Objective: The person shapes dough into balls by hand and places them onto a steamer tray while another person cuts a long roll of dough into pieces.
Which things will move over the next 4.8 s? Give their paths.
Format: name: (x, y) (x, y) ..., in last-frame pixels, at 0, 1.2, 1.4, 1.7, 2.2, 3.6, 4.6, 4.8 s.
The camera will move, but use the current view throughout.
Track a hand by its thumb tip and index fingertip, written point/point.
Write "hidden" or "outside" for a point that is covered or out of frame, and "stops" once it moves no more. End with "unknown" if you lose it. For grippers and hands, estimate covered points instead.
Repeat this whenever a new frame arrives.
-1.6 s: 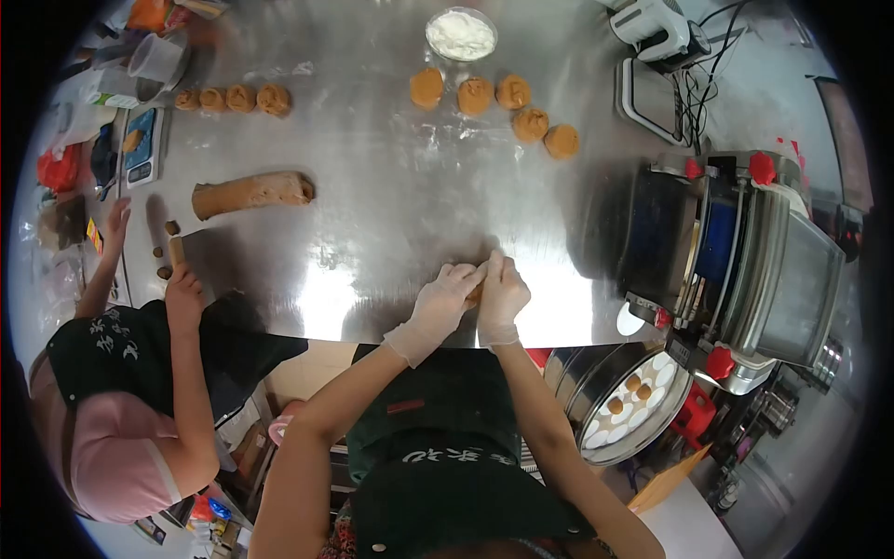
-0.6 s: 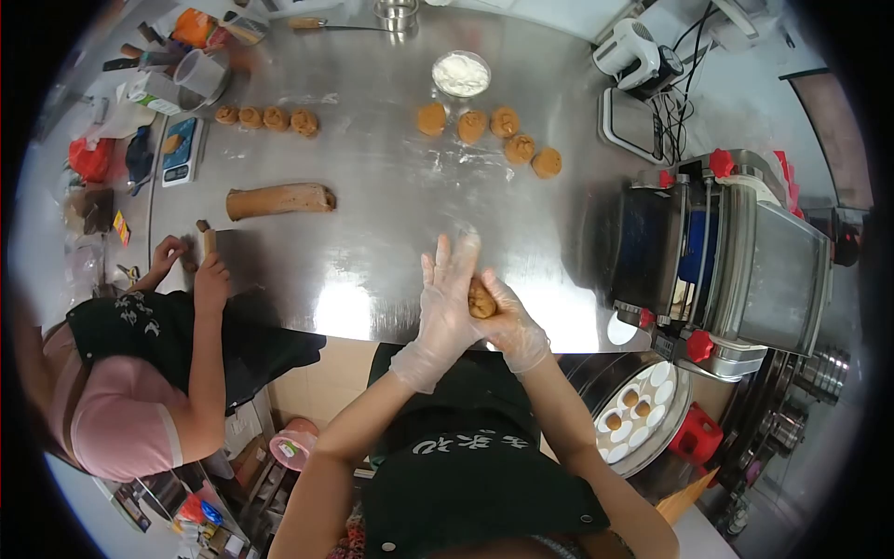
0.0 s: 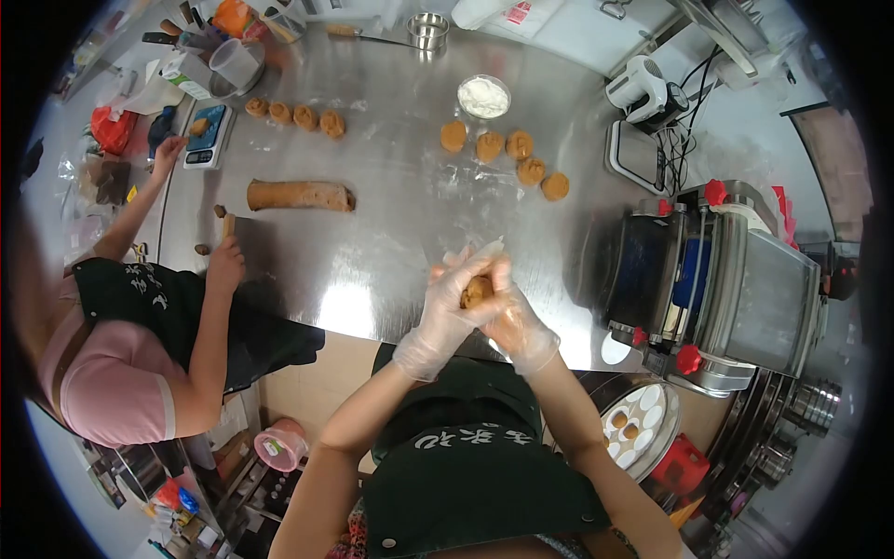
brown dough ball: (476, 292) (499, 293) (495, 287) (509, 294) (507, 295) (504, 291) (433, 282) (448, 283)
left hand: (505, 298)/(493, 247) (514, 292)/(505, 233) (529, 309)/(501, 230) (517, 314)/(517, 235) (521, 304)/(517, 229) (519, 288)/(512, 244) (420, 281)/(411, 251) (448, 287)/(437, 253)
right hand: (500, 261)/(456, 252) (513, 255)/(472, 251) (520, 258)/(474, 249) (526, 259)/(483, 250) (529, 253)/(475, 252) (520, 253)/(478, 250) (431, 276)/(465, 251) (466, 287)/(474, 272)

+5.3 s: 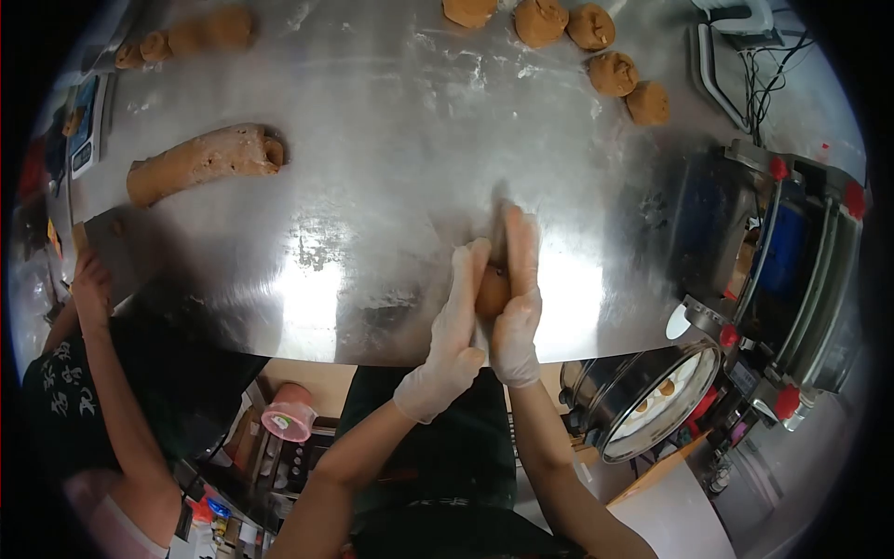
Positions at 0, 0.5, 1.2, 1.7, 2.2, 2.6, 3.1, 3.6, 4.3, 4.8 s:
brown dough ball: (492, 291) hidden hidden (496, 270) (489, 291) (493, 296) (499, 301) (495, 308) (634, 391) (672, 413)
left hand: (488, 325)/(475, 235) (507, 275)/(475, 187) (508, 276)/(482, 187) (498, 318)/(478, 232) (499, 280)/(461, 200) (521, 294)/(481, 195) (502, 347)/(468, 252) (485, 289)/(466, 223) (443, 267)/(450, 221) (467, 264)/(480, 231)
right hand: (522, 295)/(531, 217) (498, 298)/(513, 219) (500, 294)/(510, 225) (525, 290)/(518, 204) (509, 306)/(510, 236) (517, 322)/(510, 242) (531, 294)/(523, 216) (534, 311)/(534, 239) (481, 322)/(489, 281) (660, 412)/(684, 400)

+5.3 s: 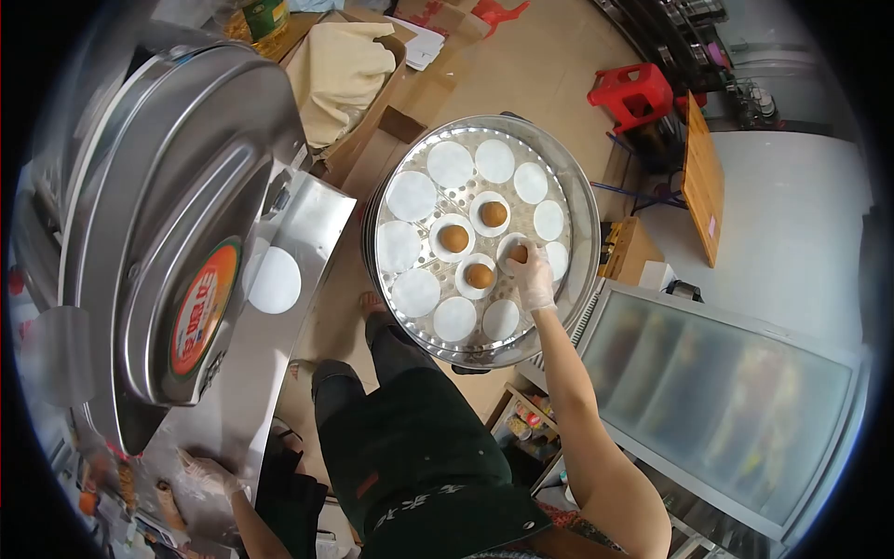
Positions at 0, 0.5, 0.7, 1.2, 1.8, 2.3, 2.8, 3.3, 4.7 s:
brown dough ball: (107, 412) (107, 412) (107, 412) (107, 412) (155, 444) (189, 452) (189, 456) (188, 443) (186, 455)
left hand: (189, 456)/(178, 446) (188, 457)/(192, 454) (187, 461)/(183, 458) (141, 451)/(126, 451) (161, 443)/(141, 440) (205, 471)/(186, 468) (188, 461)/(180, 455) (194, 445)/(193, 440) (207, 449)/(190, 446)
right hand: (509, 262)/(522, 242) (323, 367)/(313, 360) (185, 410)/(169, 391) (158, 387)/(138, 379) (155, 384)/(136, 379) (167, 434)/(162, 431) (170, 440)/(168, 435) (164, 428)/(168, 422) (162, 442)/(161, 431)

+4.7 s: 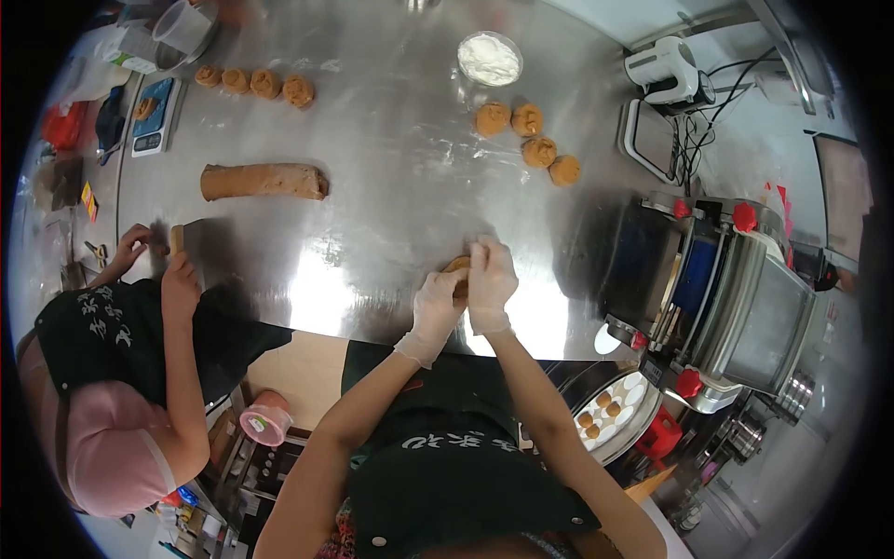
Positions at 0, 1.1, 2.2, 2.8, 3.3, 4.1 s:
brown dough ball: (460, 275) (470, 270) (480, 273) stops
left hand: (468, 300)/(467, 277) (462, 284)/(461, 269) (468, 291)/(456, 269) (430, 291)/(429, 269) (416, 311)/(420, 288) (442, 474)/(450, 463)
right hand: (477, 245)/(483, 239) (486, 230)/(490, 232) (475, 296)/(491, 282) (475, 292)/(496, 278) (497, 334)/(499, 325) (401, 510)/(403, 506)

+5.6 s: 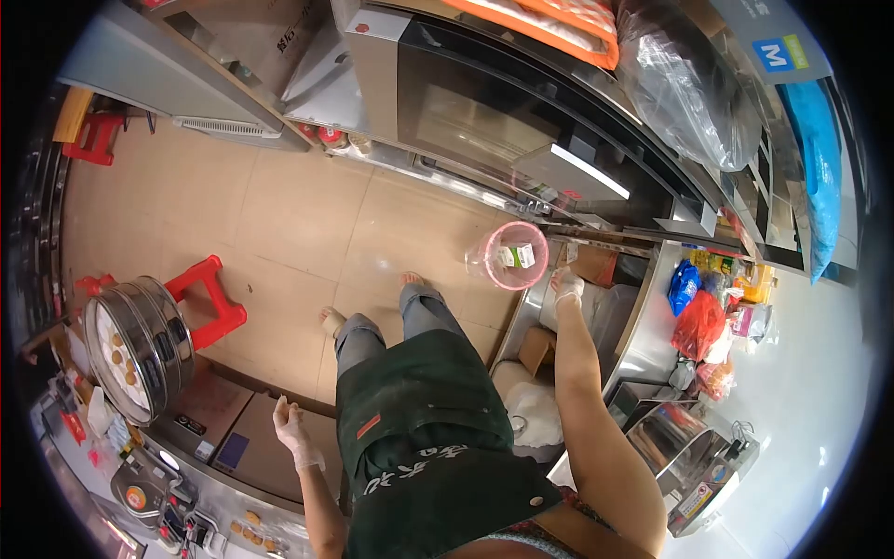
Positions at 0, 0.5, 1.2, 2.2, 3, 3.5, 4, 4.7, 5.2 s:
brown dough ball: (253, 517) (253, 517) (253, 517) (255, 516) (254, 517) (255, 520) (251, 517) (259, 522) (266, 532)
left hand: (293, 407)/(284, 397) (302, 425)/(294, 417) (280, 495)/(280, 495) (266, 522)/(268, 523) (258, 517)/(256, 518) (253, 518)/(253, 515) (252, 524)/(248, 522) (258, 518)/(258, 526) (261, 520)/(265, 522)
right hand: (561, 264)/(558, 267) (512, 295)/(511, 290) (245, 326)/(251, 323) (250, 522)/(247, 517) (250, 521)/(249, 517) (250, 521)/(248, 523) (243, 509)/(246, 506) (244, 512)/(247, 509) (269, 535)/(268, 532)

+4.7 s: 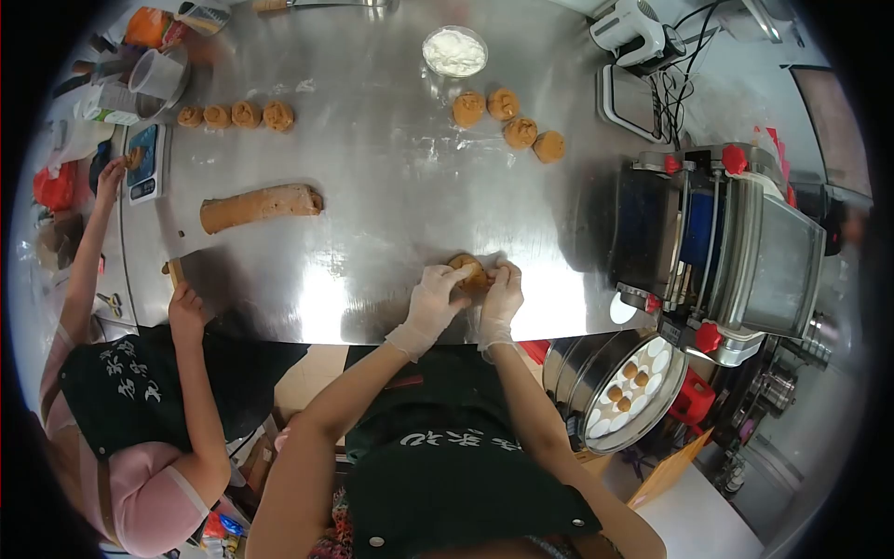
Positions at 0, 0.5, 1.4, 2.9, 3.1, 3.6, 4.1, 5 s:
brown dough ball: (468, 274) (449, 269) (462, 263) (462, 263) (462, 263) (457, 266) (467, 255) (479, 261)
left hand: (464, 299)/(470, 273) (462, 274)/(456, 253) (410, 192)/(412, 183) (435, 231)/(416, 176) (435, 227)/(417, 183) (452, 279)/(451, 250) (470, 263)/(470, 245) (480, 285)/(489, 270)
right hand: (502, 269)/(496, 262) (450, 227)/(453, 225) (406, 330)/(407, 319) (397, 326)/(395, 320) (385, 366)/(380, 354) (453, 227)/(465, 231) (470, 218)/(476, 220) (485, 235)/(492, 237)

